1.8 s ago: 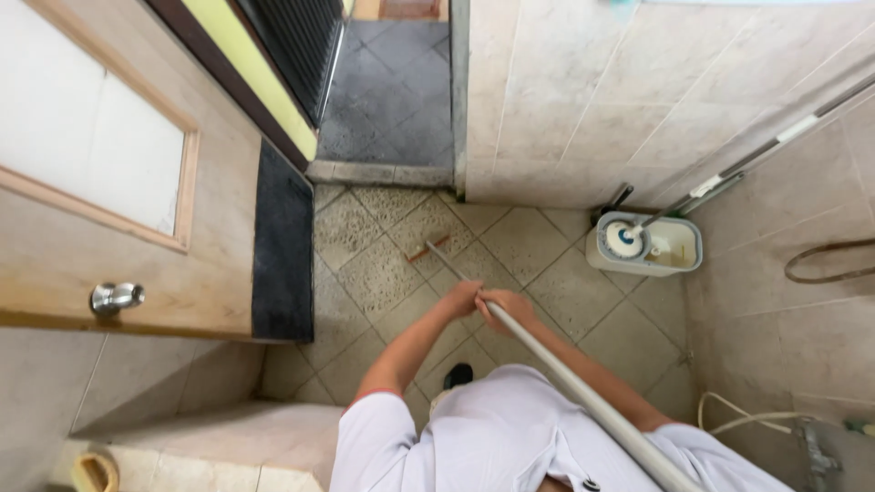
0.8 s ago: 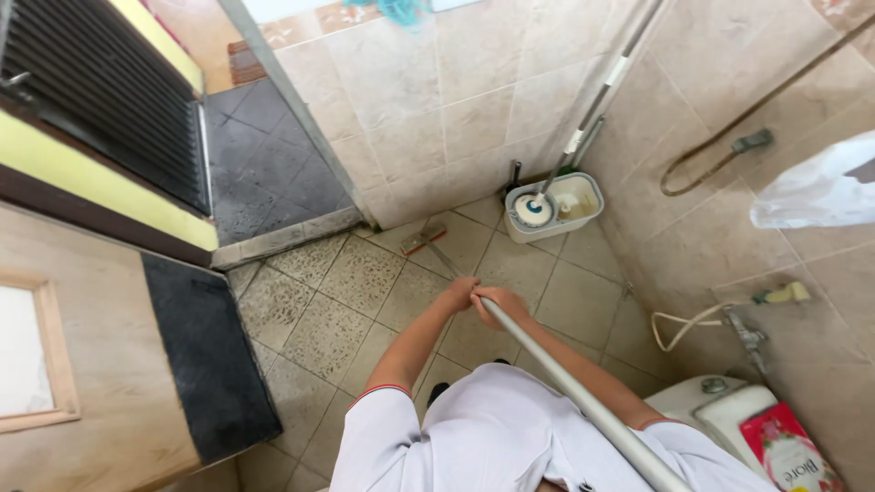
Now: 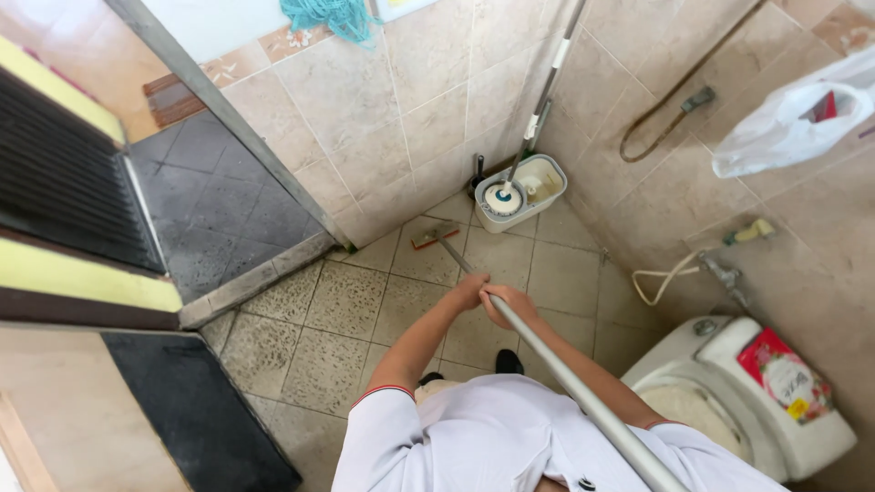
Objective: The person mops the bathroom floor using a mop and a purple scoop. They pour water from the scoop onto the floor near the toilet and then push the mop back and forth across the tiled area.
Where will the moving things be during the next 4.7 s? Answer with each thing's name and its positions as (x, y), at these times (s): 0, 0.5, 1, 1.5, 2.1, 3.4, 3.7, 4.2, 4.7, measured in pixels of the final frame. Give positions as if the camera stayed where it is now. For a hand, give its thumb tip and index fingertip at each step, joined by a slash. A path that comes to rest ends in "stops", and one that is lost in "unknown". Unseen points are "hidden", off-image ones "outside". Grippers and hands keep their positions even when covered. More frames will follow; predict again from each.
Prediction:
long-handled floor mop with grey pole and red head: (500, 305) (494, 335) (524, 372) (567, 392) (579, 376) (586, 329) (586, 333) (589, 361) (591, 395)
left hand: (486, 296)/(490, 284) (489, 316)/(491, 307) (514, 351)/(523, 347) (554, 372)/(563, 370) (571, 359)/(582, 357) (576, 312)/(581, 316) (596, 316)/(593, 320) (577, 342)/(589, 342) (613, 370)/(605, 374)
right hand: (481, 292)/(480, 300) (484, 318)/(483, 331) (520, 351)/(519, 366) (569, 371)/(562, 382) (590, 350)/(581, 363) (594, 305)/(585, 316) (593, 309)/(582, 318) (596, 338)/(587, 351) (608, 373)/(600, 381)

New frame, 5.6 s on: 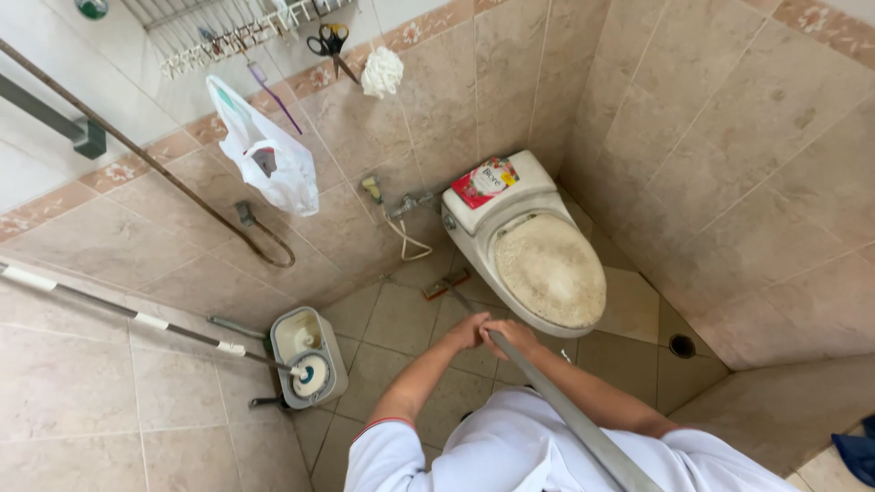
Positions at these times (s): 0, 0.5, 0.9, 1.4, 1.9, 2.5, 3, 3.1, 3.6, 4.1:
long-handled floor mop with grey pole and red head: (500, 340) (496, 344) (489, 345) (472, 348) (460, 358) (469, 356) (483, 353) (483, 353) (472, 351) (459, 343)
left hand: (489, 335)/(493, 328) (481, 340)/(486, 332) (474, 340)/(476, 338) (459, 344)/(463, 340) (445, 360)/(444, 351) (454, 356)/(454, 349) (468, 348)/(470, 345) (468, 347)/(469, 343) (455, 348)/(464, 335) (426, 355)/(429, 323)
right hand: (481, 330)/(479, 335) (475, 335)/(479, 346) (469, 339)/(472, 349) (453, 346)/(457, 357) (436, 363)/(444, 371) (442, 361)/(444, 361) (457, 349)/(462, 360) (458, 350)/(462, 358) (458, 361)/(439, 337) (447, 355)/(437, 334)

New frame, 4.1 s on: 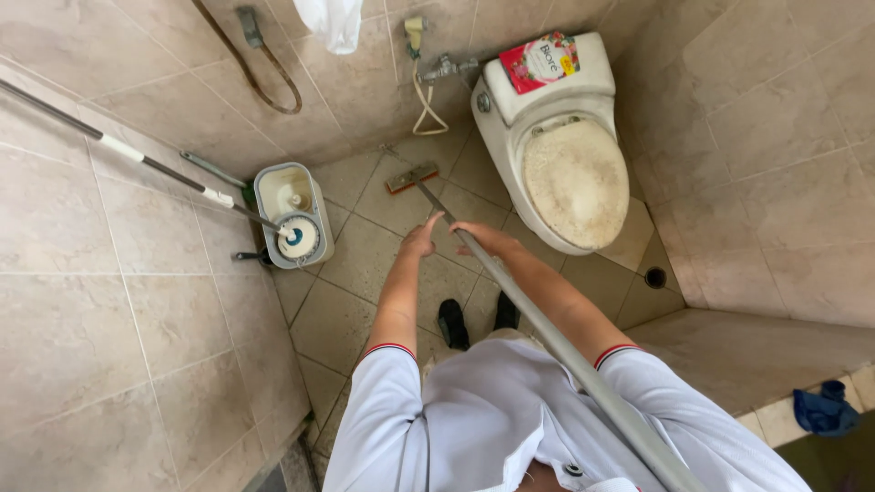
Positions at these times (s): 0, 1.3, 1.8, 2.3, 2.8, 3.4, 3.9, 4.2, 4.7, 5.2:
long-handled floor mop with grey pole and red head: (470, 242) (485, 263) (488, 260) (494, 259) (512, 259) (539, 257) (539, 259) (548, 265) (541, 266) (528, 266)
left hand: (433, 246)/(441, 214) (469, 248)/(468, 236) (472, 260)/(475, 246) (482, 252)/(482, 233) (501, 252)/(503, 234) (522, 246)/(528, 227) (520, 247)/(523, 224) (532, 257)/(539, 243) (524, 259)/(530, 243) (514, 258)/(518, 246)
right hand: (455, 252)/(449, 227) (465, 253)/(461, 253) (467, 251)/(463, 253) (473, 249)/(469, 252) (494, 253)/(491, 254) (518, 245)/(515, 240) (525, 249)/(514, 250) (531, 254)/(525, 253) (525, 256)/(521, 254) (513, 259)/(510, 259)

